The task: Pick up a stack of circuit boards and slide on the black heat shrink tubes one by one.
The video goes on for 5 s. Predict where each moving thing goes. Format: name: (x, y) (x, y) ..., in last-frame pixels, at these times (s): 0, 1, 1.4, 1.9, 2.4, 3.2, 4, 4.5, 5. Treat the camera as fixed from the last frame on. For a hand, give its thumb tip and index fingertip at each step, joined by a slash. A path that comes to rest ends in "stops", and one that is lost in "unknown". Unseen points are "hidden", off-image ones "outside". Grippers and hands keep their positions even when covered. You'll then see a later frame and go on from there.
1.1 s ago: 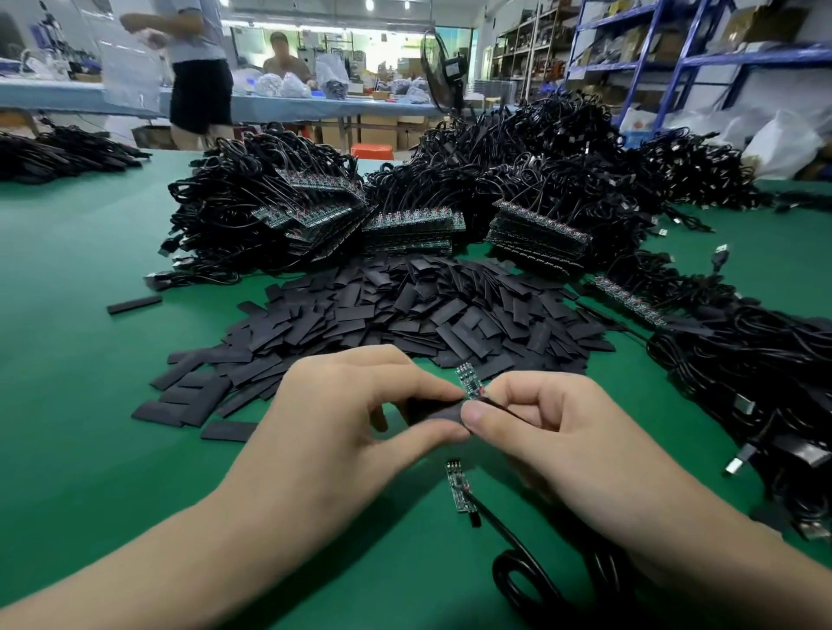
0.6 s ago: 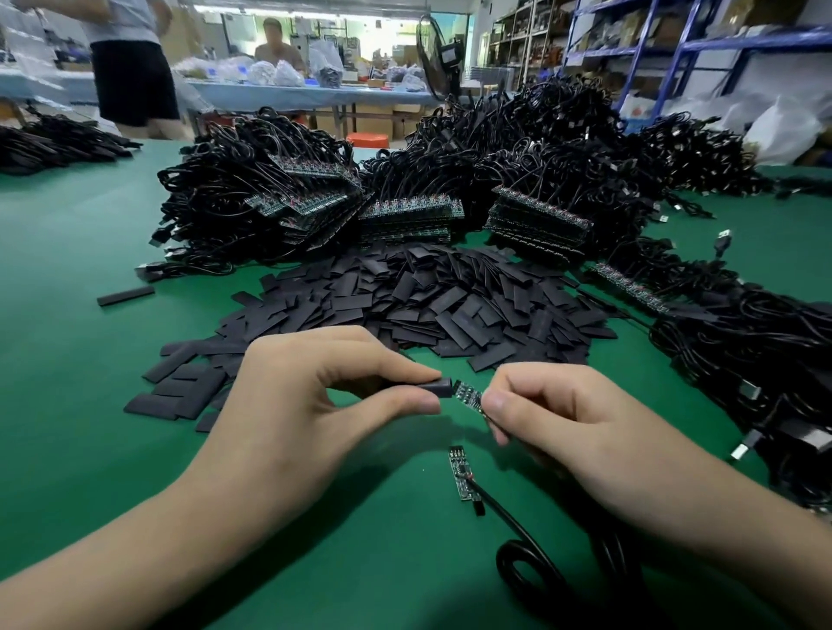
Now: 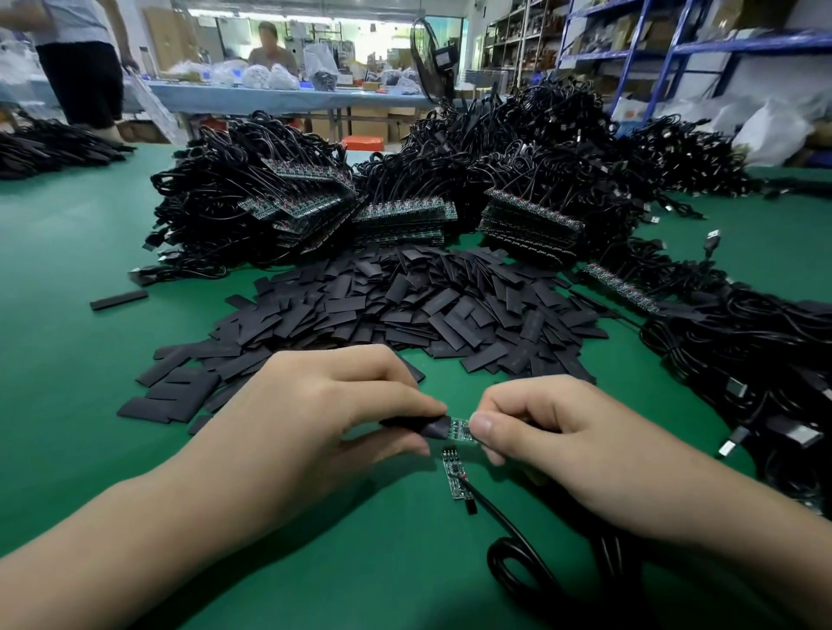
small circuit board with black USB cable: (462, 430) (455, 402) (460, 415) (461, 397) (452, 381) (484, 349) (628, 343) stops
black heat shrink tube: (421, 425) (408, 397) (423, 411) (418, 396) (416, 349) (453, 320) (629, 322) stops
small circuit board with black USB cable: (458, 477) (458, 477) (458, 477) (458, 477) (458, 477) (458, 477) (439, 407) (459, 378) (484, 359)
black heat shrink tube: hidden hidden hidden hidden hidden hidden hidden (412, 375) (441, 384)
left hand: (443, 446)/(449, 413) (435, 417)/(439, 384) (452, 431)/(452, 401) (440, 410)/(443, 381) (449, 392)/(405, 311) (464, 411)/(432, 312) (456, 435)/(459, 403) (409, 362)/(437, 344) (440, 390)/(439, 379)
right hand: (465, 417)/(495, 459) (468, 410)/(492, 422) (461, 418)/(479, 429) (462, 409)/(468, 414) (466, 400)/(450, 394) (495, 357)/(471, 371) (450, 390)/(470, 440) (468, 378)/(476, 421) (479, 369)/(504, 416)

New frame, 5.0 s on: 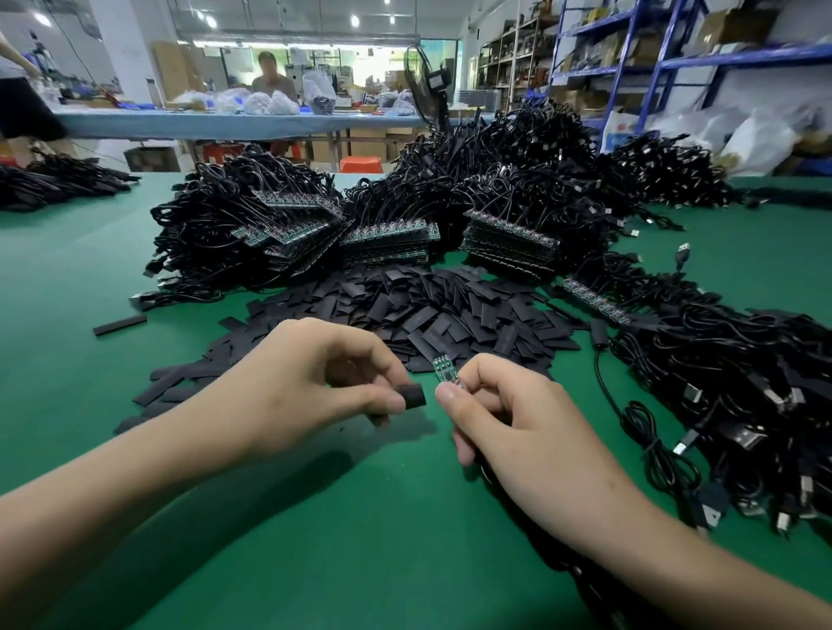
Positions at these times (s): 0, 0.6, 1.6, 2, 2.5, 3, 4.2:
small circuit board with black USB cable: (447, 373) (431, 386) (418, 445) (424, 457) (417, 420) (418, 409) (401, 412)
black heat shrink tube: (407, 396) (383, 407) (380, 436) (390, 455) (373, 417) (375, 409) (380, 381)
left hand: (407, 402)/(406, 392) (398, 428)/(402, 396) (390, 446)/(407, 419) (406, 465)/(417, 441) (396, 435)/(402, 408) (395, 423)/(404, 397) (397, 417)/(385, 346)
right hand: (440, 382)/(463, 425) (422, 397)/(431, 432) (412, 455)/(435, 483) (411, 462)/(426, 490) (418, 433)/(428, 431) (410, 437)/(417, 414) (411, 428)/(397, 419)

